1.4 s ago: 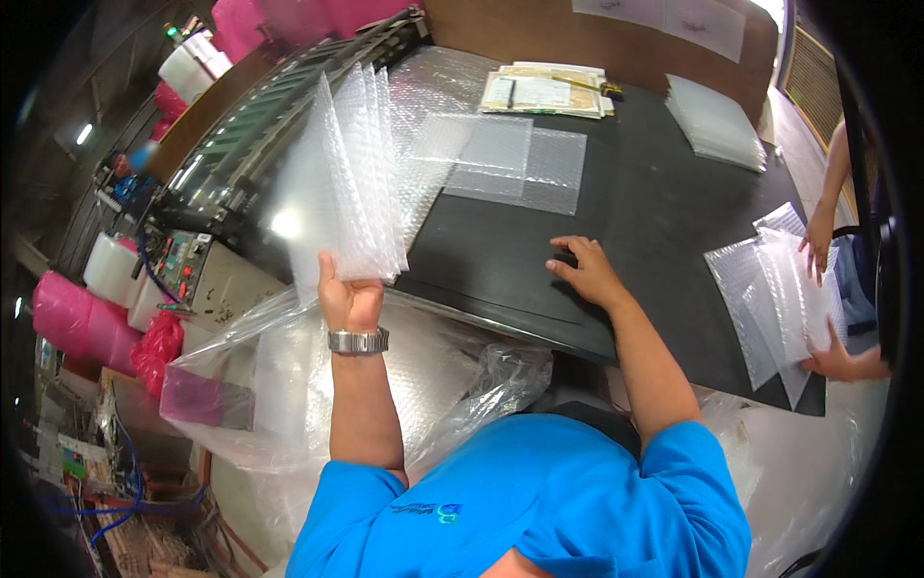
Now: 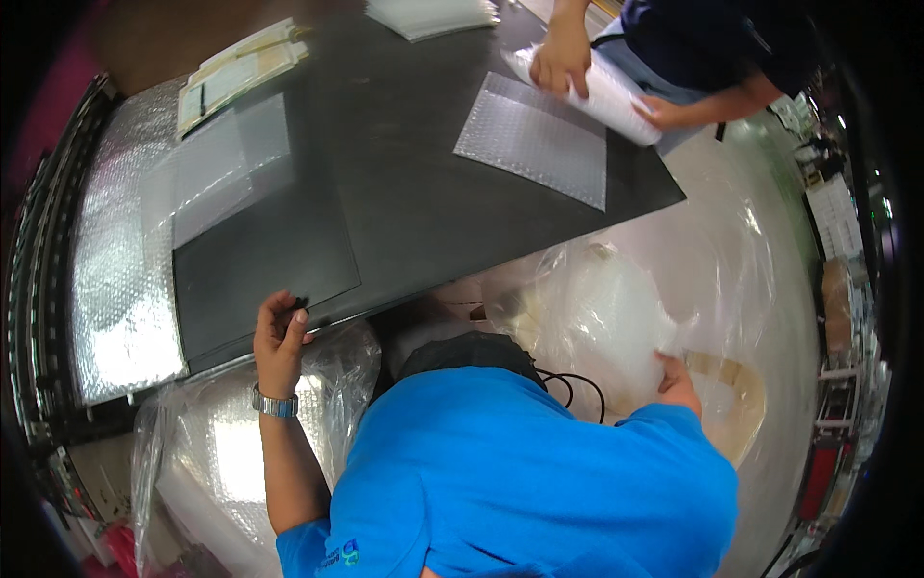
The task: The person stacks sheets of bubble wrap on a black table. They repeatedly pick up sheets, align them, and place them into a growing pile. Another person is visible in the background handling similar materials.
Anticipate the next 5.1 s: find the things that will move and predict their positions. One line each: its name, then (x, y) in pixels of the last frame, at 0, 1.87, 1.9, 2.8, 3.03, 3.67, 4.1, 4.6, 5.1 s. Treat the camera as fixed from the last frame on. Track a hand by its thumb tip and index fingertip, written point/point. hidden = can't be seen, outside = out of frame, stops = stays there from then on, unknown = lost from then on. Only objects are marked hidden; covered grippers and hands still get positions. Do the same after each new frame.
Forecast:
stack of clear bubble wrap sheets: (221, 171) (214, 204) (218, 213) (281, 232) (263, 210) (283, 208) (288, 262) (156, 237) (88, 367)
left hand: (300, 312)/(288, 292) (223, 303)/(194, 307) (220, 306)/(188, 314) (223, 304)/(175, 289) (225, 301)/(194, 285) (244, 300)/(189, 302) (229, 338)/(196, 327) (176, 320)/(155, 326) (139, 428)/(128, 445)
right hand: (654, 355)/(653, 355) (251, 166)/(244, 150) (265, 168)/(256, 151) (328, 190)/(325, 136) (338, 200)/(332, 141) (362, 205)/(357, 180) (346, 165)/(356, 90) (309, 236)/(306, 175) (329, 260)/(309, 224)

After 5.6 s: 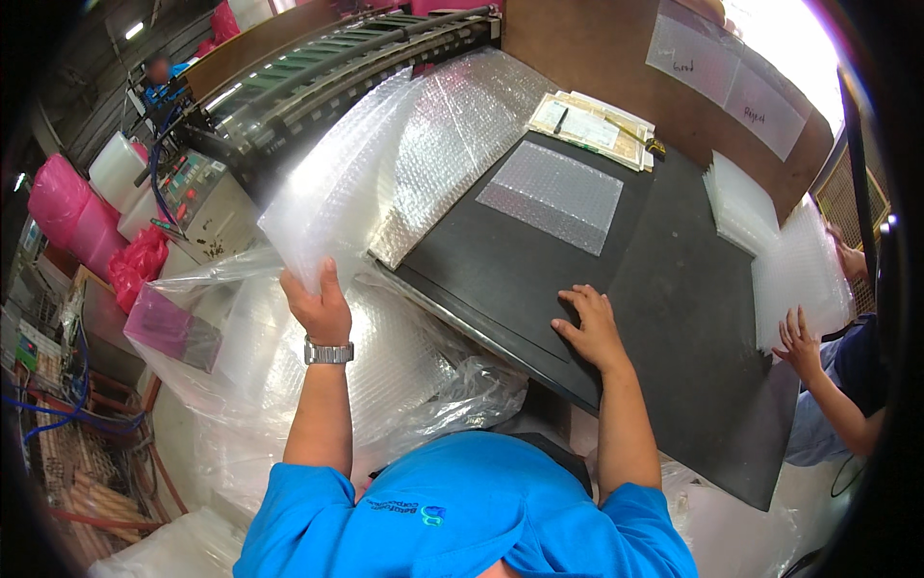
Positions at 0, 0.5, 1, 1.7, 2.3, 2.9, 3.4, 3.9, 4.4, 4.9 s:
stack of clear bubble wrap sheets: (335, 179) (353, 185) (325, 196) (308, 170) (310, 178) (333, 187) (571, 334) outside hidden hidden
stack of clear bubble wrap sheets: (552, 195) (552, 195) (552, 195) (552, 195) (552, 195) (552, 195) (552, 195) (552, 195) (552, 195) (533, 180)
left hand: (328, 259)/(304, 256) (326, 267)/(289, 254) (299, 258)/(320, 244) (314, 253)/(284, 248) (307, 260)/(285, 256) (328, 275)/(300, 265) (486, 367)/(488, 317) (493, 329)/(491, 300) (480, 280)/(475, 267) (473, 290)/(474, 284)

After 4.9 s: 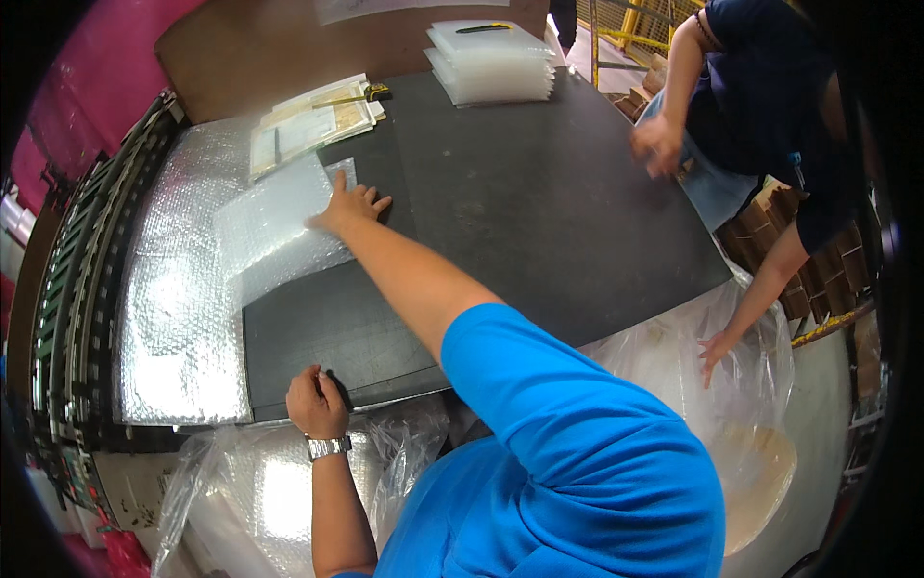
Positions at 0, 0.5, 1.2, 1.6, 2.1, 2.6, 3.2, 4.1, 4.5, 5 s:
stack of clear bubble wrap sheets: (284, 227) (289, 251) (318, 272) (348, 347) (164, 339) (178, 369) (179, 349) (491, 351) (672, 406) hidden
left hand: (320, 374)/(316, 368) (318, 368)/(304, 361) (294, 362)/(207, 364) (338, 374)/(295, 349) (208, 422)/(181, 431) (189, 441)/(183, 428) (189, 439)/(192, 412) (392, 434)/(376, 391) (335, 368)/(317, 346) (324, 359)/(313, 347)
right hand: (313, 219)/(346, 171) (334, 236)/(341, 186) (418, 249)/(383, 138) (398, 296)/(307, 231) (416, 285)/(402, 248) (422, 308)/(413, 283) (423, 307)/(413, 281) (603, 329)/(583, 285) (716, 417)/(723, 397) (537, 354)/(514, 325)

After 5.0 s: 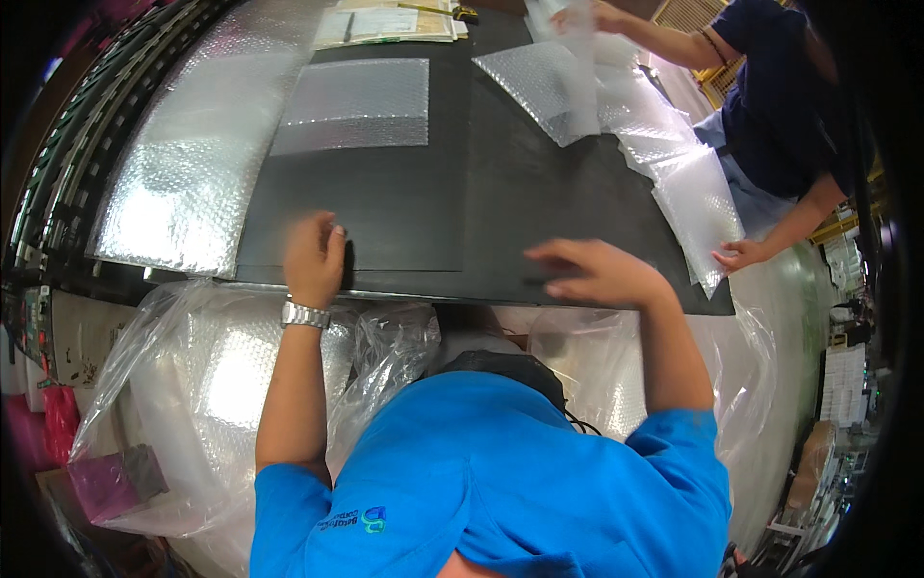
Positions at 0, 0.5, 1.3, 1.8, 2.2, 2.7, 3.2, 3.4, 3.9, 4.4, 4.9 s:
stack of clear bubble wrap sheets: (352, 104) (338, 107) (371, 200) (388, 124) (391, 111) (376, 97) (367, 104) (369, 101) (363, 99) stops
left hand: (339, 230)/(330, 217) (339, 233)/(332, 220) (325, 245)/(285, 224) (306, 195)/(273, 176) (304, 176)/(280, 166) (293, 147)/(267, 137) (253, 137)/(223, 137) (268, 135)/(239, 127) (300, 139)/(293, 133) (287, 141)/(276, 132) (271, 136)/(253, 124)
right hand: (555, 292)/(539, 259) (346, 163)/(362, 123) (422, 196)/(446, 150) (431, 122)/(442, 105) (431, 126)/(454, 93) (414, 111)/(454, 88) (414, 111)/(445, 85) (413, 112)/(443, 85) (409, 106)/(439, 82) (407, 107)/(433, 83) (406, 107)/(431, 83)

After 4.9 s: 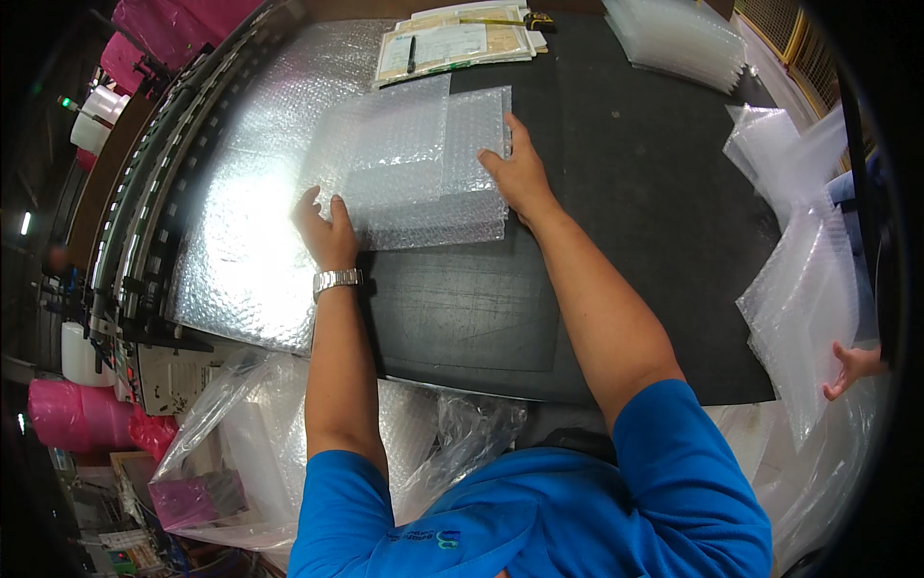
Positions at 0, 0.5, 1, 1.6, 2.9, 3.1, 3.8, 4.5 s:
left hand: (336, 199)/(314, 187) (322, 201)/(300, 195) (322, 201)/(298, 195) (317, 203)/(282, 200) (407, 213)/(400, 203) (405, 213)/(398, 204) (402, 212)/(397, 203) (388, 204)/(381, 195)

